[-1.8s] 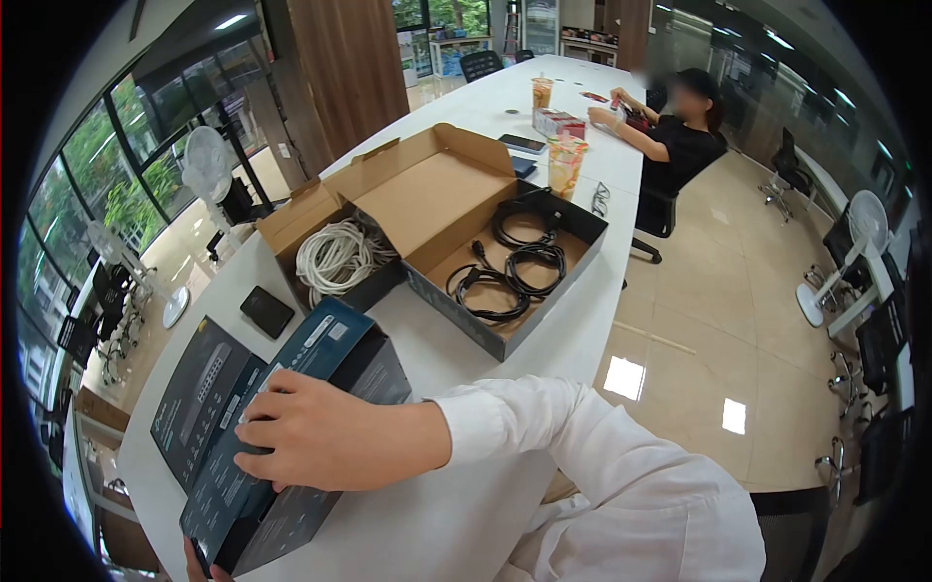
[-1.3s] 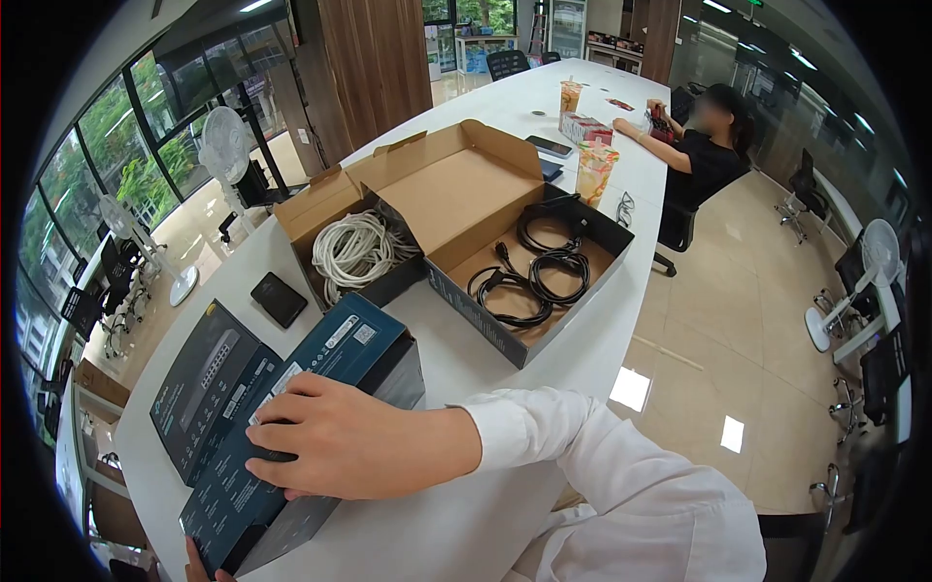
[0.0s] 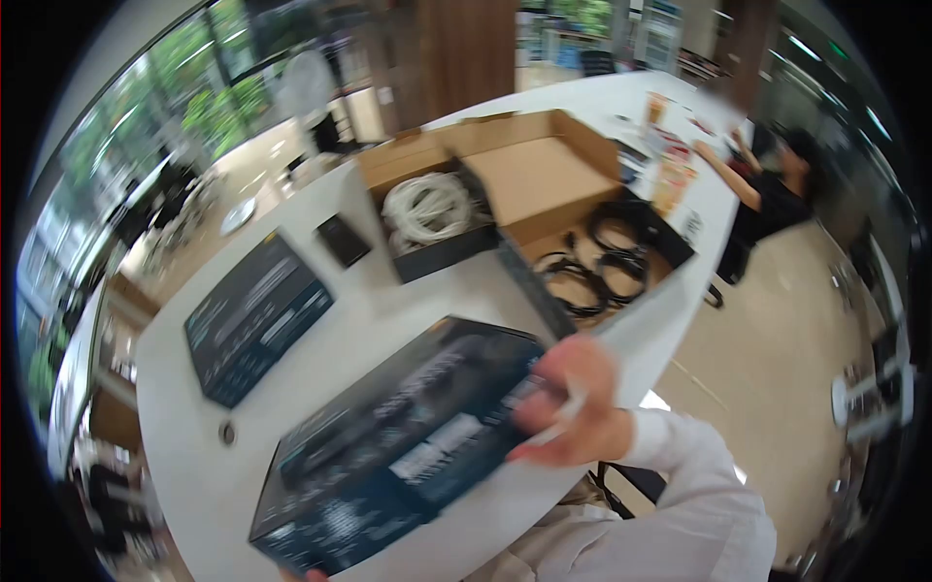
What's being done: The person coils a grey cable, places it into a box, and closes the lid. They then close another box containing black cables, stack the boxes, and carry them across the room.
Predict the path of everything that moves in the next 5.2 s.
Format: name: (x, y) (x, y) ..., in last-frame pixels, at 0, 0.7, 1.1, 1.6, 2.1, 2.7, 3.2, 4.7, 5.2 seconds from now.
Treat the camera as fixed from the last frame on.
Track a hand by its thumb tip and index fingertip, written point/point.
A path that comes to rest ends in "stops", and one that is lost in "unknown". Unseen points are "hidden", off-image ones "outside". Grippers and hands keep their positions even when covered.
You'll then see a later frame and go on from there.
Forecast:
dark teal TP-Link switch box: (400, 444) (294, 383) (257, 321) (235, 296) (239, 298) (233, 293) stops
TP-Link box with black cables: (582, 240) (582, 240) (582, 240) (582, 240) (582, 240) (582, 240) (588, 308) (322, 400) (367, 422)
left hand: (313, 559)/(285, 524) (252, 521)/(217, 488) (219, 427)/(194, 408) (202, 382)/(182, 375) (210, 387)/(188, 382) (248, 403)/(219, 396) (424, 345)/(417, 323) (214, 472)/(210, 431) (267, 485)/(236, 436)
right hand: (509, 449)/(516, 410) (425, 359)/(413, 294) (339, 291)/(342, 248) (294, 268)/(300, 233) (307, 288)/(314, 241) (573, 349)/(585, 329) (545, 447)/(564, 445) (397, 398)/(377, 350) (424, 426)/(411, 408)

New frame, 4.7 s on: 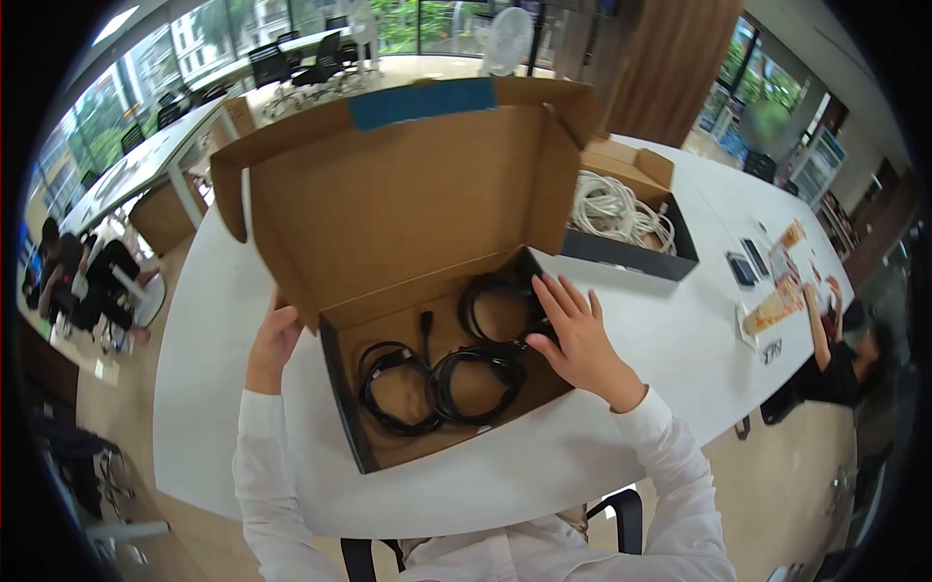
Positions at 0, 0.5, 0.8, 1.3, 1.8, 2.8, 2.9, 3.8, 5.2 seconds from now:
TP-Link box with black cables: (430, 306) (457, 349) (465, 366) (471, 361) (461, 340) (461, 369) (463, 370) (458, 370) (478, 295)
left hand: (284, 308)/(299, 269) (331, 351)/(326, 289) (344, 382)/(331, 298) (323, 358)/(307, 303) (287, 364)/(301, 336) (377, 486)/(333, 434) (378, 488)/(336, 436) (412, 490)/(358, 448) (362, 349)/(305, 281)
right hand: (529, 341)/(539, 291) (529, 378)/(526, 357) (574, 406)/(564, 392) (607, 363)/(612, 323) (609, 319)/(606, 298) (582, 418)/(585, 377) (585, 420)/(586, 385) (577, 419)/(584, 379) (529, 345)/(531, 283)

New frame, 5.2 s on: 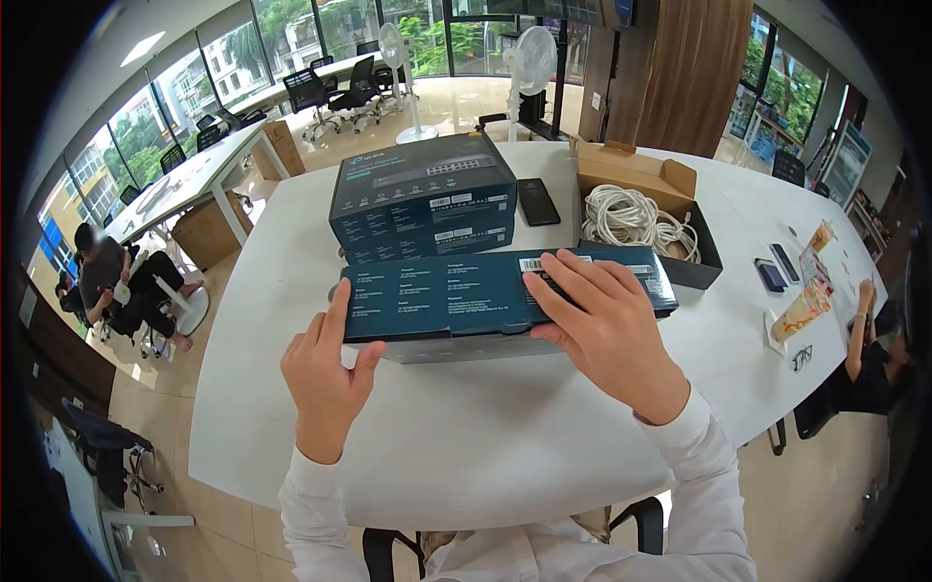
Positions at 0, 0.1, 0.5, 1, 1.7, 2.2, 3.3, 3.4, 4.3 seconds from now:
TP-Link box with black cables: (499, 301) (497, 302) (496, 330) (452, 228) (424, 156) stops
left hand: (388, 338)/(343, 282) (393, 350)/(344, 289) (401, 371)/(371, 329) (298, 284)/(292, 257) (316, 203)/(311, 173) (354, 221)/(328, 182) (448, 189)/(418, 146) (451, 186)/(423, 143) (547, 276)/(549, 252)
right hand: (535, 339)/(534, 283) (535, 349)/(531, 289) (550, 365)/(526, 339) (523, 280)/(502, 263) (533, 359)/(522, 342) (533, 357)/(523, 339) (546, 340)/(539, 330) (544, 341)/(538, 331) (666, 282)/(678, 259)

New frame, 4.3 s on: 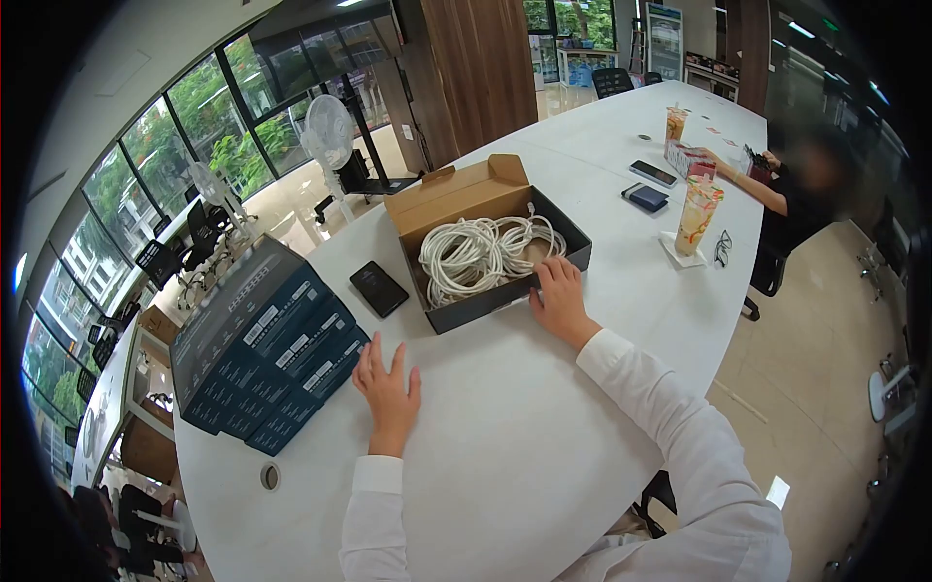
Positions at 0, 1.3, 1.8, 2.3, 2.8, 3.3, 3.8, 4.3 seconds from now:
TP-Link box with white cables: (488, 250) (552, 333) (568, 343) (572, 335) (585, 383) (600, 384) (632, 382) (633, 376)
left hand: (415, 371)/(403, 348) (437, 293)/(437, 274) (410, 292)/(417, 275) (412, 289)/(431, 270) (451, 352)/(444, 328) (453, 404)/(455, 376) (498, 492)/(461, 445) (501, 495)/(467, 443)
right hand: (537, 293)/(535, 265) (617, 421)/(616, 417) (632, 415)/(634, 404) (658, 321)/(672, 273) (708, 351)/(700, 335) (689, 388)/(694, 347) (704, 383)/(706, 366) (704, 389)/(707, 375)

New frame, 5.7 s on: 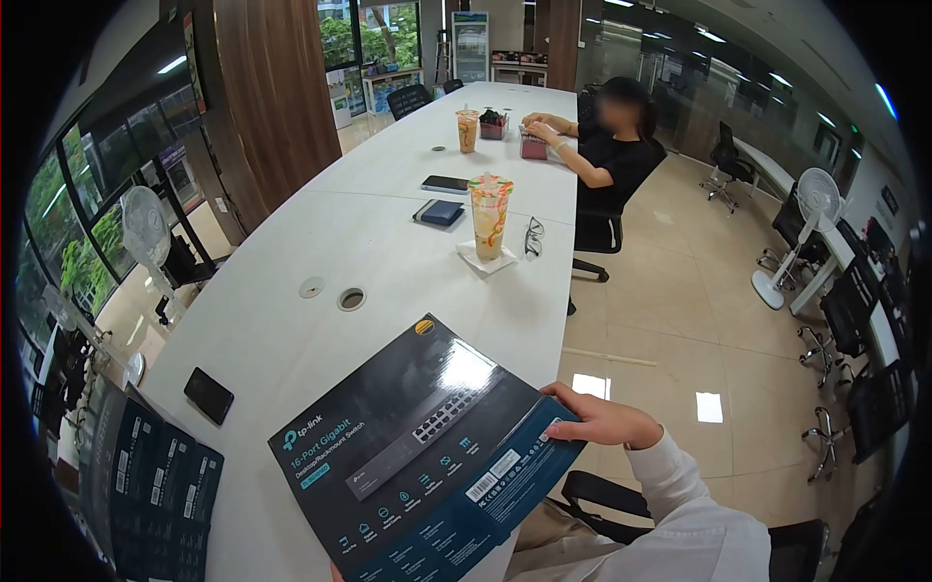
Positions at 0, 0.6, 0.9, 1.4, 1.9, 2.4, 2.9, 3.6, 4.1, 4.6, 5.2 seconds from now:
TP-Link box with white cables: (422, 454) (366, 392) (362, 390) (361, 388) (361, 394) (365, 392) (340, 393) (314, 391) (306, 397) (310, 389) (326, 388)
coiled white cables: hidden hidden hidden hidden hidden hidden hidden (331, 373) (332, 371) (316, 394) (345, 392)
left hand: outside/(341, 555) (297, 500)/(271, 467) (293, 492)/(280, 469) (303, 500)/(299, 483) (312, 503)/(304, 487) (317, 506)/(298, 483) (282, 495)/(262, 476) (213, 432)/(209, 417) (215, 432)/(209, 414) (217, 433)/(207, 412) (235, 442)/(219, 422)
right hand: (544, 429)/(538, 403) (498, 376)/(470, 347) (481, 377)/(468, 348) (487, 384)/(474, 369) (485, 384)/(472, 372) (488, 381)/(475, 368) (487, 347)/(485, 327) (306, 445)/(307, 445) (301, 444)/(303, 434) (323, 406)/(319, 400) (387, 346)/(381, 327)

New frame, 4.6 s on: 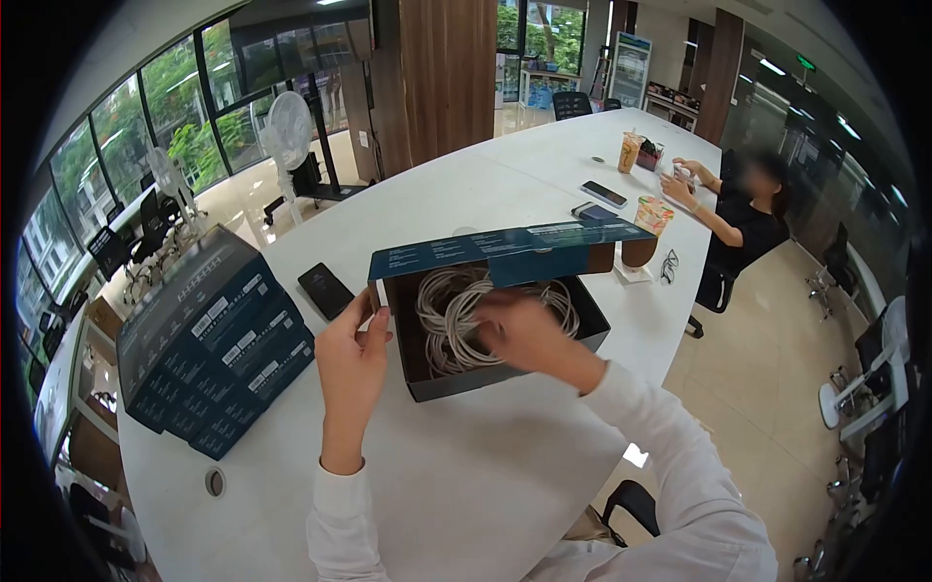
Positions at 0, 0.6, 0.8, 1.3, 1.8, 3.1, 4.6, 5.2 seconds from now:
TP-Link box with white cables: (502, 303) (510, 310) (512, 311) (514, 313) (513, 311) (544, 331) (520, 343) (496, 343)
coiled white cables: (488, 314) (488, 330) (490, 330) (490, 330) (490, 334) hidden hidden hidden
left hand: (384, 309)/(376, 289) (393, 326)/(382, 302) (394, 327)/(383, 303) (397, 327)/(385, 306) (397, 339)/(388, 311) (400, 395)/(419, 374) (408, 428)/(416, 399) (440, 463)/(413, 412)
right hand: (485, 328)/(482, 322) (542, 304)/(536, 288) (541, 310)/(534, 287) (550, 301)/(540, 292) (562, 303)/(557, 295) (641, 336)/(631, 315) (637, 362)/(628, 349) (631, 347)/(622, 320)

